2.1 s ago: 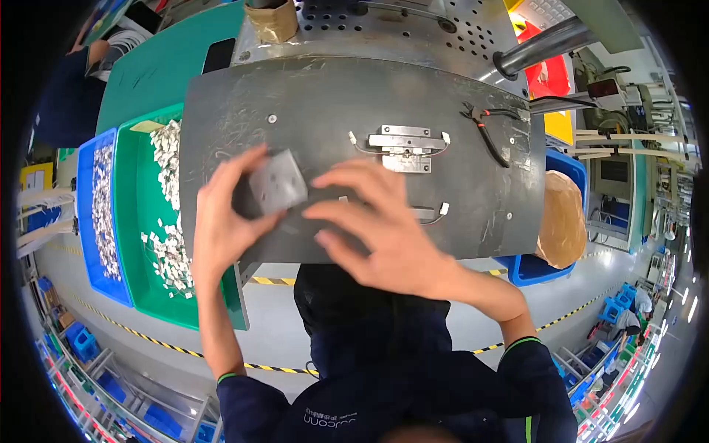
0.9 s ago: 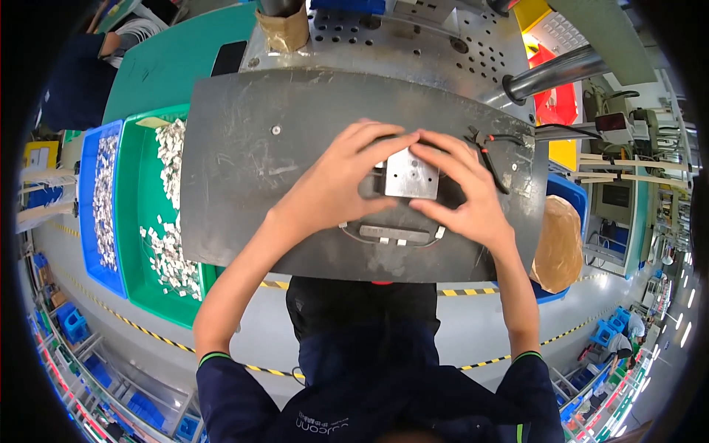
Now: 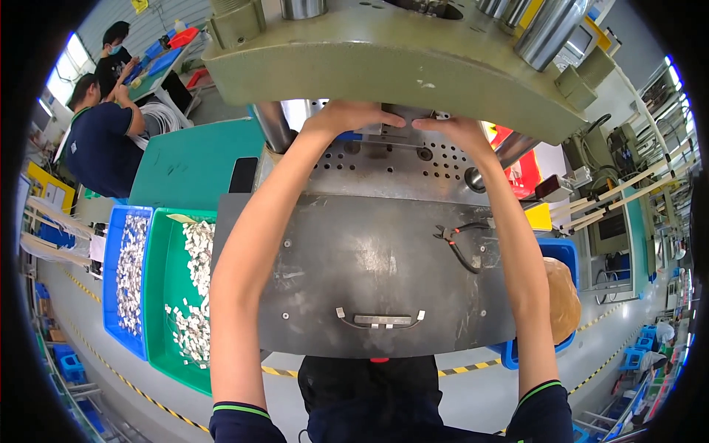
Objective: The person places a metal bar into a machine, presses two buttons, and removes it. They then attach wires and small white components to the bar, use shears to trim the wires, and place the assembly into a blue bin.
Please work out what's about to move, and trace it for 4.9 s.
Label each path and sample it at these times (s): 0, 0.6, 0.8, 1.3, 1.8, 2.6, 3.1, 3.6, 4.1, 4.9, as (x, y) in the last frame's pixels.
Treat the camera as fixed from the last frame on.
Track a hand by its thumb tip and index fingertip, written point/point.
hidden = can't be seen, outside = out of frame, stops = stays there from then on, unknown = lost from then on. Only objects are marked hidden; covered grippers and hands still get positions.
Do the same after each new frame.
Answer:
narrow metal bar: (382, 320) (382, 320) (382, 320) (382, 320) (382, 320) (382, 320) (382, 320) (382, 320) (394, 307) (394, 309)
short wire with white connectors: (351, 324) (351, 324) (351, 324) (351, 324) (351, 324) (352, 331) (357, 369) (374, 368) (384, 341) (377, 337)
left hand: (401, 122)/(398, 85) (383, 238)/(392, 234) (382, 238)/(393, 235) (375, 262)/(381, 257) (298, 355)/(295, 355) (336, 323)/(336, 312) (352, 359)/(357, 351) (365, 344)/(369, 336) (376, 319)/(375, 308) (374, 320)/(371, 310)
right hand: (413, 124)/(419, 98) (410, 115)/(421, 106) (407, 97)/(411, 92) (426, 117)/(429, 101) (456, 358)/(457, 363) (379, 389)/(395, 388) (379, 369)/(383, 357) (380, 359)/(378, 350) (397, 318)/(402, 314) (436, 320)/(442, 311)

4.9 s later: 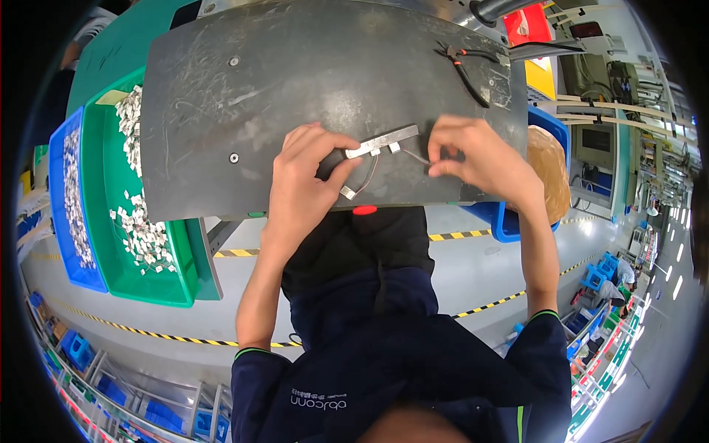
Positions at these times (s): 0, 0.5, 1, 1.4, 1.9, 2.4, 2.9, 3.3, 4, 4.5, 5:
narrow metal bar: (382, 141) (384, 133) (375, 135) (380, 137) (372, 142) (367, 31) (375, 34) (372, 31) (367, 30) (363, 30) (371, 30)
short wire with white connectors: (369, 177) (369, 177) (369, 177) (369, 177) (359, 101) (350, 43) (369, 18) (367, 21) (350, 22) (372, 21) (375, 19)
short wire with white connectors: (418, 158) (440, 129) (415, 119) (410, 155) (410, 148) (399, 41) (383, 41) (383, 37) (396, 45) (380, 39) (382, 37)
black and orange cutting pliers: (464, 66) (464, 66) (464, 66) (462, 70) (487, 60) stops
left hand: (354, 159)/(350, 144) (353, 149)/(349, 138) (351, 148)/(345, 138) (351, 153)/(348, 141) (365, 150)/(366, 134) (358, 36)/(353, 25) (356, 48)/(348, 42) (355, 44)/(349, 40) (322, 44)/(320, 37) (342, 47)/(342, 38) (356, 46)/(354, 39)
right hand: (433, 162)/(442, 150) (417, 143)/(418, 138) (399, 133)/(401, 129) (451, 71)/(456, 45) (394, 149)/(384, 131) (375, 41)/(378, 26) (382, 53)/(388, 44) (385, 46)/(390, 40) (407, 52)/(413, 43) (384, 50)/(388, 45) (385, 41)/(387, 38)

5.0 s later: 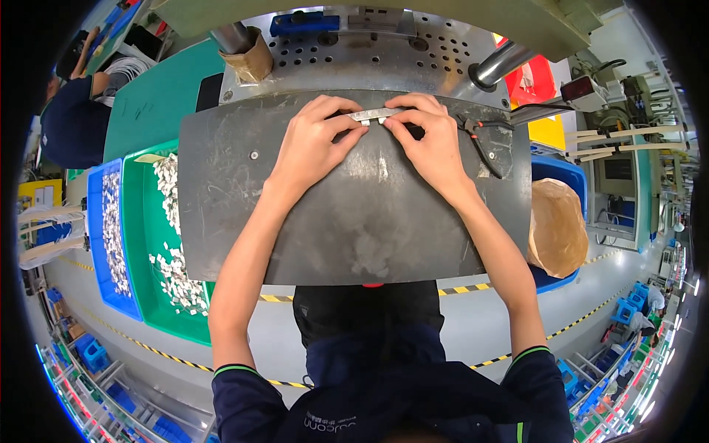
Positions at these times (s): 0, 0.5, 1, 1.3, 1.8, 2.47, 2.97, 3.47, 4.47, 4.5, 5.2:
short wire with white connectors: (364, 123) (362, 121) (363, 124) (348, 126) (361, 122) (363, 123) (362, 122) (362, 121) (369, 121) (366, 122) hidden
short wire with white connectors: (384, 121) (384, 119) (385, 123) (403, 126) (386, 123) (384, 123) (383, 121) (385, 121) (387, 120) (384, 120) (399, 113)
left hand: (361, 131)/(359, 125) (362, 130)/(358, 125) (357, 129)/(355, 123) (335, 131)/(332, 127) (352, 132)/(351, 126) (359, 129)/(356, 126) (360, 130)/(357, 124) (357, 127)/(353, 123) (364, 128)/(358, 125) (364, 129)/(358, 126) (357, 116)/(351, 103)
right hand: (388, 124)/(390, 119) (387, 129)/(392, 121) (394, 132)/(397, 125) (411, 132)/(416, 124) (394, 134)/(398, 122) (389, 130)/(395, 123) (389, 132)/(393, 125) (395, 126)/(403, 106) (391, 127)/(397, 120) (389, 128)/(396, 120) outside

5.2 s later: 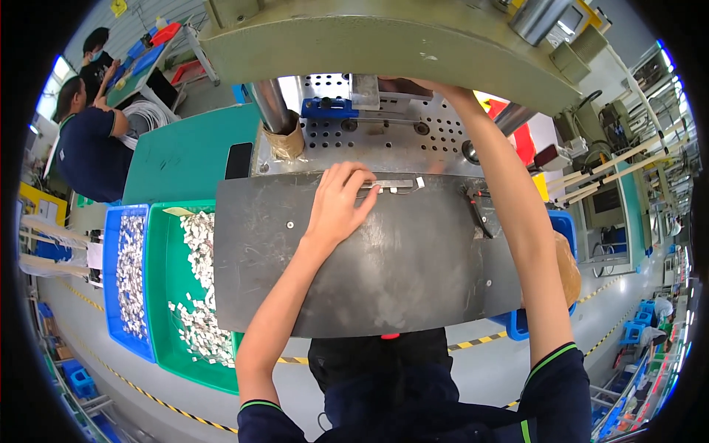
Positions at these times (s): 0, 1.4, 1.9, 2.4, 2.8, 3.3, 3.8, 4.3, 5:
square steel mold top block: (399, 85) (454, 199) (459, 189) stops
narrow metal bar: (385, 184) (387, 184) (387, 184) (387, 184) (387, 184) (385, 184) (385, 199) (385, 208) (385, 210)
narrow metal bar: hidden (388, 209) (386, 209) (391, 214) (389, 263) (386, 268) stops
short wire with white connectors: hidden (361, 196) (361, 196) (361, 196) (361, 196) (376, 190) (374, 202) (365, 215) (352, 222)
short wire with white connectors: (410, 192) (410, 192) (410, 192) (410, 192) (410, 192) (396, 190) (397, 201) (402, 211) (415, 212)
short wire with white connectors: hidden hidden hidden (367, 220) (376, 274) (358, 279) stops
short wire with white connectors: hidden (411, 214) (418, 215) (427, 216) (408, 268) (414, 271) stops
left hand: (375, 193)/(370, 182) (368, 241)/(363, 207) (361, 222)/(369, 207) (365, 212)/(370, 206) (362, 273)/(367, 254) (360, 189)/(364, 180) (362, 200)/(371, 192) (369, 220)/(374, 204) (365, 223)/(376, 205)
right hand: (382, 66)/(393, 70) (438, 214)/(457, 183) (408, 212)/(403, 199) (427, 202)/(415, 202) (417, 267)/(412, 253) (408, 189)/(404, 181) (404, 200)/(397, 191) (400, 217)/(394, 204) (405, 217)/(393, 200)

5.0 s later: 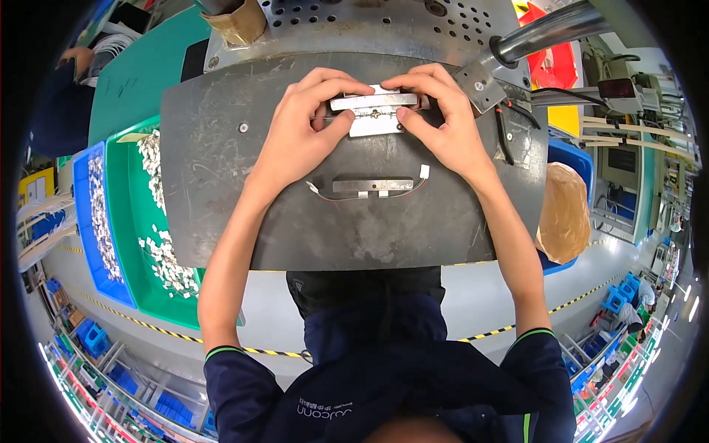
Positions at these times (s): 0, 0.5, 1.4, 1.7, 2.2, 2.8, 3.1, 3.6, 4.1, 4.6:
square steel mold top block: (480, 86) (480, 86) (479, 94) (479, 123) (475, 128) (478, 137) (475, 134) (452, 181) (386, 257) (389, 234)
black and orange cutting pliers: (508, 121) (508, 121) (524, 126) (503, 149) (493, 149) (550, 234) (564, 228) (473, 219) (553, 236) (522, 148)
left hand: (348, 119)/(364, 95) (364, 108)/(366, 89) (451, 103)/(474, 73) (449, 134)/(466, 95) (449, 140)/(464, 100) (452, 152)/(459, 110) (458, 153)/(460, 109) (462, 216)/(451, 172) (379, 267)/(376, 237) (384, 257)/(396, 216)
right hand: (403, 113)/(389, 89) (384, 108)/(375, 90) (514, 139)/(528, 123) (500, 172)/(514, 175) (484, 163)/(493, 167) (563, 228)/(550, 230) (573, 232)/(554, 241) (457, 236)/(452, 249) (565, 224)/(560, 231) (485, 187)/(490, 163)

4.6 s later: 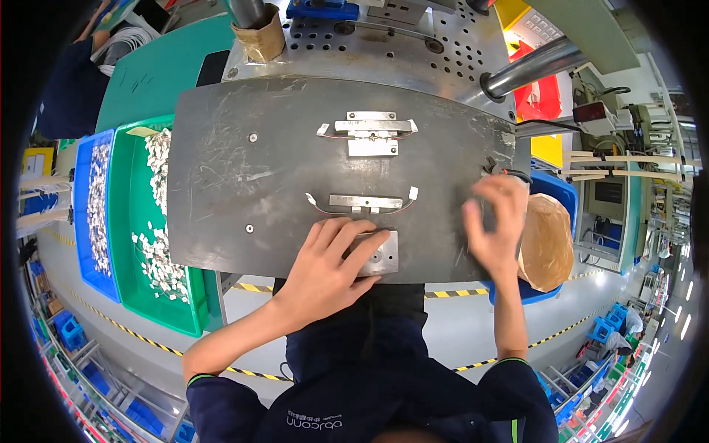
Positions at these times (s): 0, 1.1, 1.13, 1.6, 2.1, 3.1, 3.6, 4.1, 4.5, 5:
square steel mold top block: (376, 253) (378, 131) (378, 131) (426, 6) (417, 7) outside outside hidden hidden hidden
grooved steel mold base plate: (372, 134) hidden hidden (424, 20) hidden hidden hidden hidden hidden hidden
short wire with white connectors: (328, 212) (328, 212) (328, 212) (328, 212) (328, 212) (328, 212) (328, 212) (328, 212) (328, 212) (340, 285)
left hand: (370, 275)/(383, 234) (359, 153)/(364, 97) (359, 155)/(363, 98) (413, 32)/outside (381, 29)/(384, 10) (352, 114)/(360, 108) (286, 309)/(276, 311) (263, 272)/(261, 277) (306, 216)/(306, 198) (332, 287)/(327, 277)
right hand: (467, 212)/(472, 189) (380, 167)/(378, 107) (379, 167)/(379, 107) (427, 40)/(440, 5) (429, 10)/outside outside (432, 320)/(428, 320) (449, 273)/(445, 281) (337, 317)/(366, 316) (352, 294)/(359, 289)

